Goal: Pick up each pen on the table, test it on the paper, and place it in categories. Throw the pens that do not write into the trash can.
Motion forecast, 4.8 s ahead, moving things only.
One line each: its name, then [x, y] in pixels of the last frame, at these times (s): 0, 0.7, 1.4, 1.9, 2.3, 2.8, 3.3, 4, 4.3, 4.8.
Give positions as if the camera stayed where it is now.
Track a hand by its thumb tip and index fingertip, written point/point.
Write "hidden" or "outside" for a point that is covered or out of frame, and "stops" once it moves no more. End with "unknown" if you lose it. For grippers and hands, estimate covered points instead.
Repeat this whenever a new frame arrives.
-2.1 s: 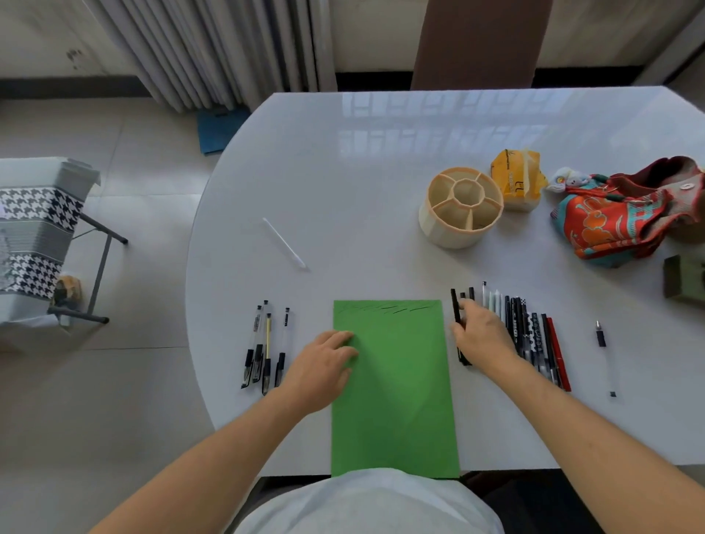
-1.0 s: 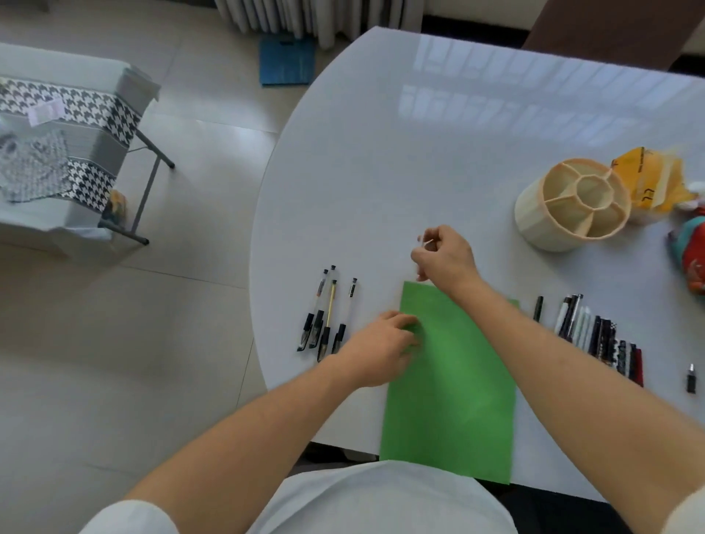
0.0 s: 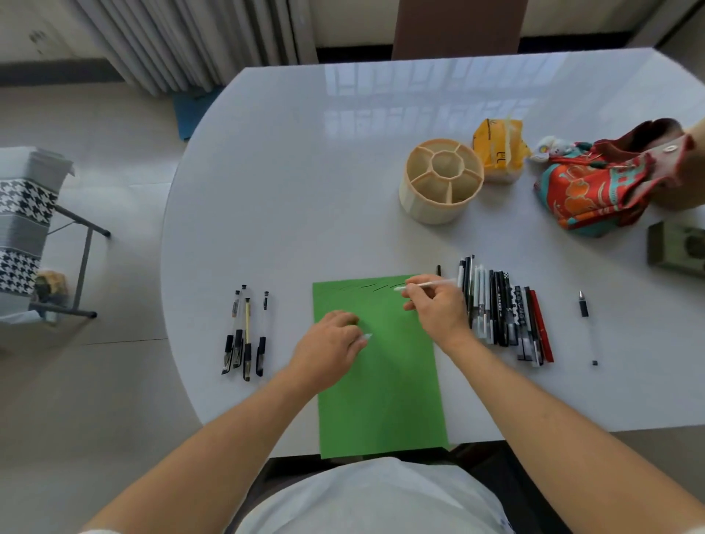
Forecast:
white pen: [424, 285] [430, 299] [409, 320] [326, 316] [230, 350] hidden hidden hidden hidden hidden
bunch of clear pens with black caps: [245, 334] [245, 334] [245, 334] [245, 334] [245, 334] [248, 317] [248, 331] outside outside outside
left hand: [365, 337]/[355, 343] [364, 328]/[360, 329] [375, 333]/[362, 349] [310, 342]/[307, 360] [235, 359]/[228, 359] [256, 345]/[231, 325] [241, 352]/[235, 356] outside outside outside
right hand: [408, 285]/[404, 288] [414, 301]/[413, 303] [394, 325]/[391, 329] [373, 330]/[370, 329] [386, 350]/[381, 349] [382, 354]/[376, 353] [396, 360]/[389, 359] [290, 429]/[282, 434] [184, 502]/[180, 512] [91, 526]/[89, 533]

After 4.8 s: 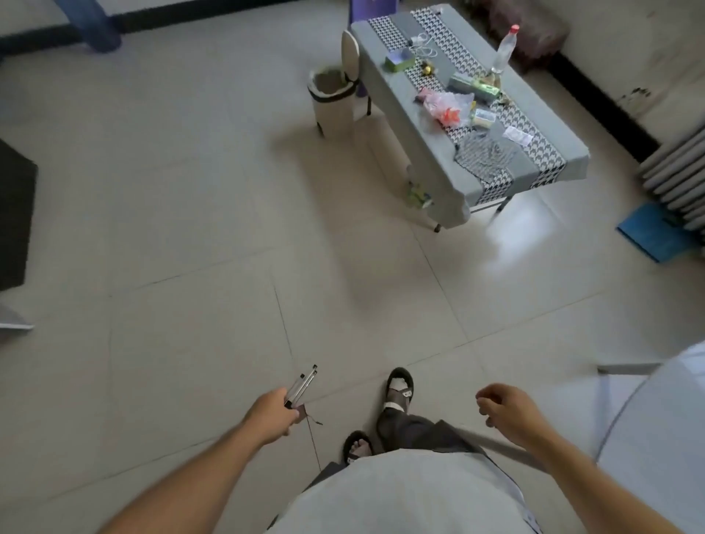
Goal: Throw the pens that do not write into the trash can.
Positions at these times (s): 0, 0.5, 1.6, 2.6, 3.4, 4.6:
bunch of clear pens with black caps: [300, 388] [283, 283] [250, 113] [275, 24] [322, 24] hidden
left hand: [293, 414]/[289, 412] [280, 304]/[283, 302] [242, 123]/[245, 122] [269, 28]/[269, 31] [316, 25]/[316, 30] [293, 12]/[293, 19]
right hand: [484, 404]/[479, 405] [434, 277]/[429, 280] [387, 145]/[384, 149] [371, 39]/[368, 39] [372, 22]/[369, 22] [343, 42]/[341, 41]

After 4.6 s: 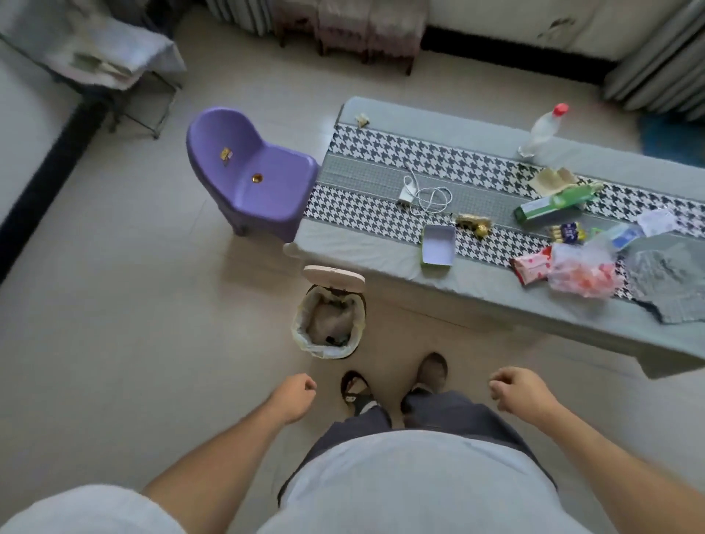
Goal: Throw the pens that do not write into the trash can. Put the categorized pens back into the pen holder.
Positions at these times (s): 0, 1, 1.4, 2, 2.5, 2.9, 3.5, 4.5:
left hand: [311, 390]/[313, 390] [684, 464]/[680, 465] outside outside outside outside outside outside
right hand: [495, 386]/[490, 389] outside outside outside outside outside outside outside

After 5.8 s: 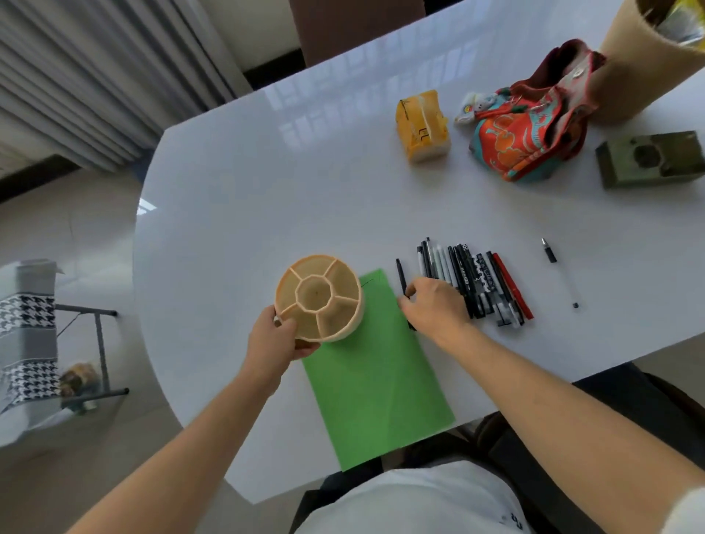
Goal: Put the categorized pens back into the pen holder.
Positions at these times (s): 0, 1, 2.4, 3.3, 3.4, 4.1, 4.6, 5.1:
round beige pen holder: [319, 298] [333, 321] stops
slim black pen: [404, 290] [476, 278] hidden hidden hidden hidden hidden hidden
bunch of solid black pens: [464, 280] [464, 280] [480, 293] [469, 288] [464, 289] [358, 331] [351, 332] [351, 332]
left hand: [292, 328]/[297, 312] [303, 349]/[306, 326] [303, 345]/[310, 322] [304, 344]/[311, 323] [304, 344]/[310, 323] [306, 347]/[309, 326] [306, 347]/[307, 328] [311, 349]/[308, 331]
right hand: [402, 295]/[410, 294] [471, 284]/[476, 291] [471, 294]/[474, 298] [469, 280]/[478, 287] [459, 279]/[474, 287] [369, 302]/[373, 301] [478, 288]/[477, 283] [483, 289]/[492, 302]

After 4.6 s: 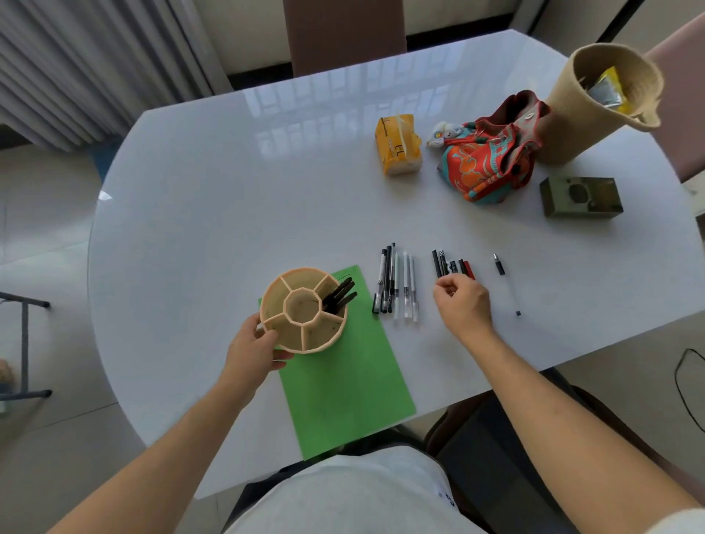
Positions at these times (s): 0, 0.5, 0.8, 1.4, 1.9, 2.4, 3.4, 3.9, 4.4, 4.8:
bunch of black pens with silver trim: [437, 268] [436, 275] [456, 282] [469, 282] [429, 270] [390, 270] [363, 304] [337, 313] stops
left hand: [272, 335]/[274, 317] [277, 337]/[275, 320] [276, 337]/[275, 320] [274, 335]/[275, 319] [275, 336]/[275, 319] [279, 337]/[277, 324] [291, 343]/[270, 316] [268, 315]/[271, 310] [269, 324]/[273, 317] [269, 323]/[274, 316]
right hand: [438, 290]/[437, 287] [442, 293]/[449, 305] [447, 288]/[449, 295] [468, 292]/[475, 299] [419, 275]/[420, 285] [388, 275]/[398, 277] [357, 299]/[356, 302] [350, 312]/[347, 298] [374, 278]/[378, 276] [421, 287]/[419, 286]

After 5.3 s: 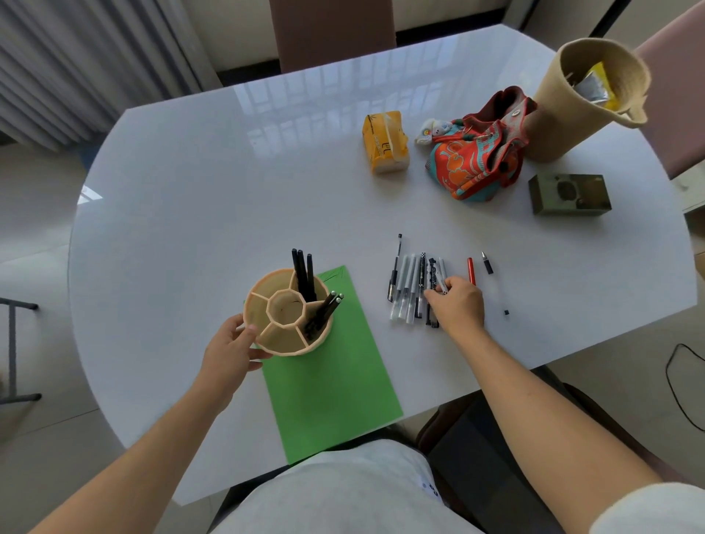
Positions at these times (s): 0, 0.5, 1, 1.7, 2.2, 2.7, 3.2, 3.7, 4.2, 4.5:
bunch of black-and-white patterned pens: [433, 287] [434, 286] [432, 284] [435, 287] [456, 279] [436, 271] [422, 269] [382, 301] [303, 324] [272, 341]
left hand: [253, 326]/[259, 319] [254, 325]/[258, 318] [254, 328]/[259, 320] [253, 327]/[258, 318] [252, 326]/[258, 318] [251, 324]/[258, 317] [253, 328]/[259, 320] [259, 335]/[257, 327] [277, 343]/[262, 337] [283, 341]/[260, 332]
right hand: [430, 292]/[440, 300] [429, 295]/[440, 297] [432, 296]/[444, 292] [429, 295]/[438, 305] [450, 292]/[450, 299] [429, 285]/[438, 294] [417, 282]/[428, 287] [390, 295]/[384, 290] [335, 292]/[335, 286] [318, 300]/[317, 293]

